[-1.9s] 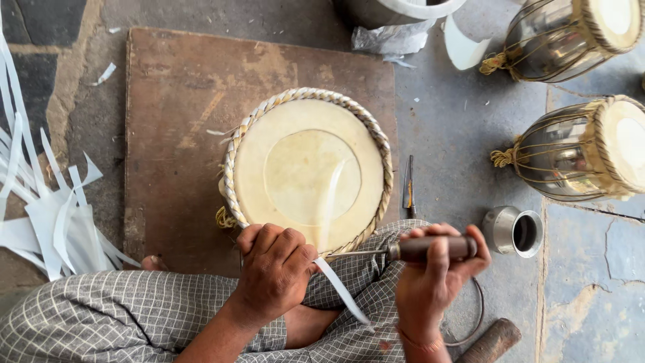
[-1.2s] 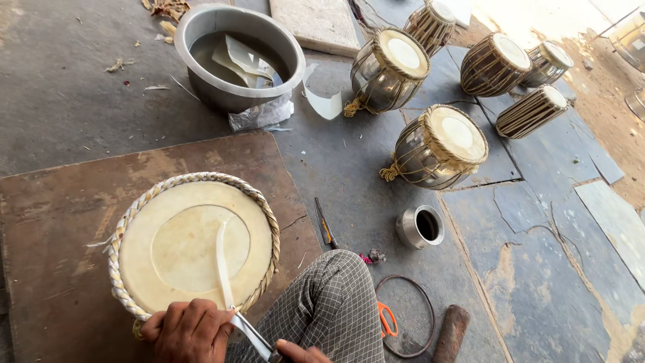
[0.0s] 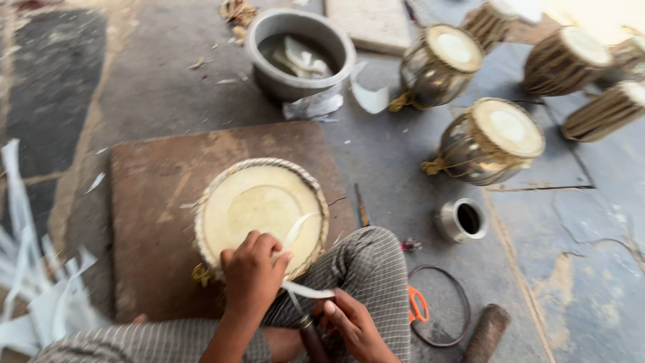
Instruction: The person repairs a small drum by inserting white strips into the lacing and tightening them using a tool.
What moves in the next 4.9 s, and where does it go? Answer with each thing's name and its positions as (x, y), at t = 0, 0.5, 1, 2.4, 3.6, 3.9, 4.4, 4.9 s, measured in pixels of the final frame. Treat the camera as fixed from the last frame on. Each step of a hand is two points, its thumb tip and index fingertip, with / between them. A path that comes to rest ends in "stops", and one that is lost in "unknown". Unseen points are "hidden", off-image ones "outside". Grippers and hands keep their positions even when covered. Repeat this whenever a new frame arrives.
small metal drum with cream head and braided rim: (260, 222) (268, 218) (269, 215) (271, 212) (267, 215) (264, 208) (283, 214) (281, 215)
awl with dark wooden handle: (308, 333) hidden hidden (306, 312) hidden hidden (280, 321) (280, 321)
white lacing strip: (305, 291) (305, 282) (301, 280) (317, 285) (289, 284) (284, 273) (304, 295) (311, 310)
left hand: (292, 257)/(281, 250) (291, 263)/(289, 258) (301, 272)/(290, 269) (291, 257)/(280, 261) (275, 284)/(277, 264) (276, 281)/(275, 264) (289, 290)/(283, 276) (289, 287)/(285, 270)
right hand: (331, 300)/(315, 299) (318, 288)/(312, 287) (307, 278)/(296, 257) (300, 323)/(296, 294) (308, 272)/(312, 279) (306, 278)/(312, 295) (308, 288)/(303, 266) (322, 294)/(316, 282)

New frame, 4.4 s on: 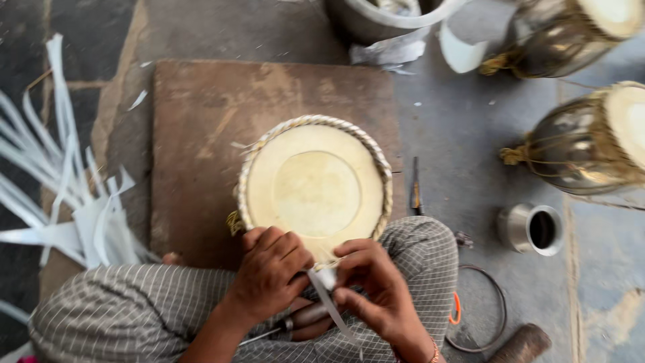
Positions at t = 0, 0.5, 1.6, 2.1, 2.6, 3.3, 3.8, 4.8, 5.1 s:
small metal drum with cream head and braided rim: (314, 192) (313, 194) (292, 213) (296, 200) (295, 195) (295, 191) (296, 189) (287, 216) (296, 215)
awl with dark wooden handle: (300, 319) (300, 319) hidden (369, 250) (357, 231) (367, 227) (342, 228) (332, 304) (332, 304)
white lacing strip: (326, 294) (332, 310) (317, 224) (325, 114) (321, 114) (331, 130) (334, 129) (332, 251) (327, 241)
left hand: (309, 279)/(305, 263) (311, 277)/(309, 261) (295, 213)/(287, 202) (306, 157)/(294, 156) (328, 178)/(301, 155) (331, 189)/(300, 164) (328, 179)/(302, 164) (314, 230)/(318, 225) (317, 220)/(319, 217)
right hand: (334, 295)/(331, 264) (346, 291)/(342, 277) (298, 311)/(299, 302) (379, 262)/(375, 233) (368, 243)/(368, 210) (389, 225)/(368, 207) (362, 235)/(346, 211) (360, 236)/(332, 244) (351, 275)/(342, 266)

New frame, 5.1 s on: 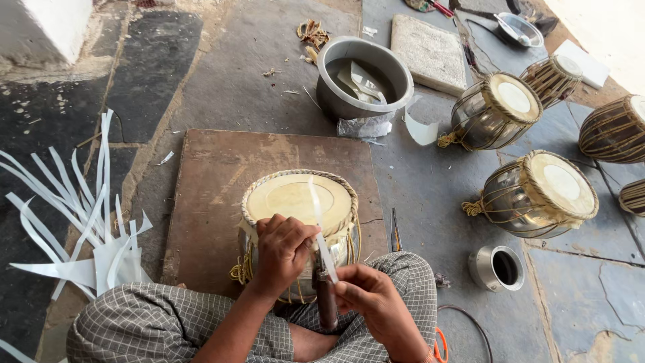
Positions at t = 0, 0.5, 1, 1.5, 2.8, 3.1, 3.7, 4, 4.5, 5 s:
awl with dark wooden handle: (324, 292) (324, 292) (324, 292) (324, 292) (347, 357) (320, 345) (325, 337) (325, 337) (317, 349) (386, 294)
white lacing strip: (324, 252) (323, 215) (318, 212) (319, 209) (326, 232) (335, 240) (337, 255) (332, 263) (339, 248) (340, 263)
left hand: (315, 234)/(317, 230) (328, 236)/(324, 227) (325, 225)/(311, 226) (322, 224)/(311, 234) (321, 234)/(320, 228) (323, 243)/(319, 236) (324, 242)/(318, 227) (328, 248)/(323, 226) (338, 244)/(317, 231) (336, 247)/(319, 233)
right hand: (343, 282)/(336, 277) (334, 236)/(324, 214) (340, 231)/(339, 215) (335, 233)/(333, 222) (342, 337)/(337, 312) (315, 353)/(306, 336) (345, 282)/(363, 291) (334, 293)/(351, 299) (329, 356)/(322, 335) (390, 308)/(385, 283)

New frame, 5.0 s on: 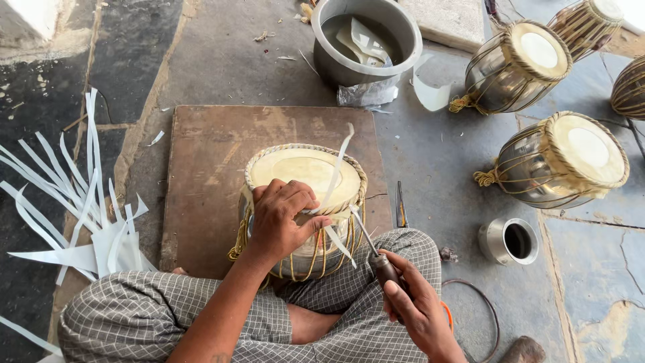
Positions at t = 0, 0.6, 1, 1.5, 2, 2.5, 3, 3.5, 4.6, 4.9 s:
awl with dark wooden handle: (383, 268) (372, 269) (367, 268) (369, 263) (332, 267) (335, 282) (335, 282) (335, 282) (333, 298) (327, 306)
white lacing strip: (336, 237) (339, 238) (337, 236) (334, 239) (331, 185) (334, 243) (326, 223) (310, 226) (321, 222) (330, 253)
left hand: (332, 221)/(314, 207) (341, 226)/(317, 193) (342, 225)/(317, 195) (342, 224)/(315, 204) (326, 212)/(318, 207) (325, 232)/(322, 230) (326, 236)/(321, 223) (320, 233)/(310, 228) (330, 240)/(322, 227) (327, 238)/(326, 227)
right hand: (387, 281)/(383, 256) (373, 291)/(378, 256) (371, 293)/(375, 253) (375, 269)/(366, 247) (317, 289)/(334, 252) (342, 257)/(332, 260) (336, 237)/(329, 223) (330, 243)/(331, 215) (320, 294)/(320, 273) (338, 327)/(330, 312)

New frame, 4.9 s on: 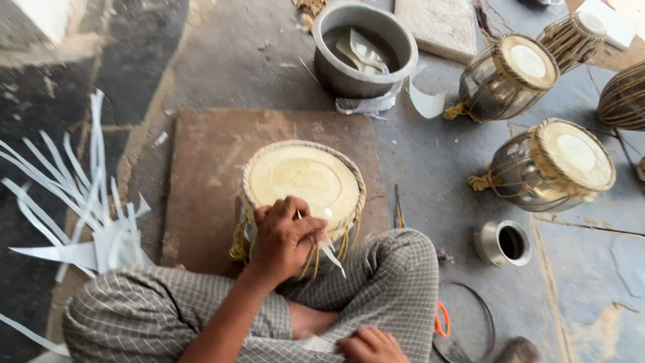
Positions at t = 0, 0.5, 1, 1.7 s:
awl with dark wooden handle: (325, 304) (315, 317) stops
right hand: (337, 324)/(328, 309) (338, 247)/(344, 245) (350, 283)/(355, 285) (335, 263)/(347, 258)

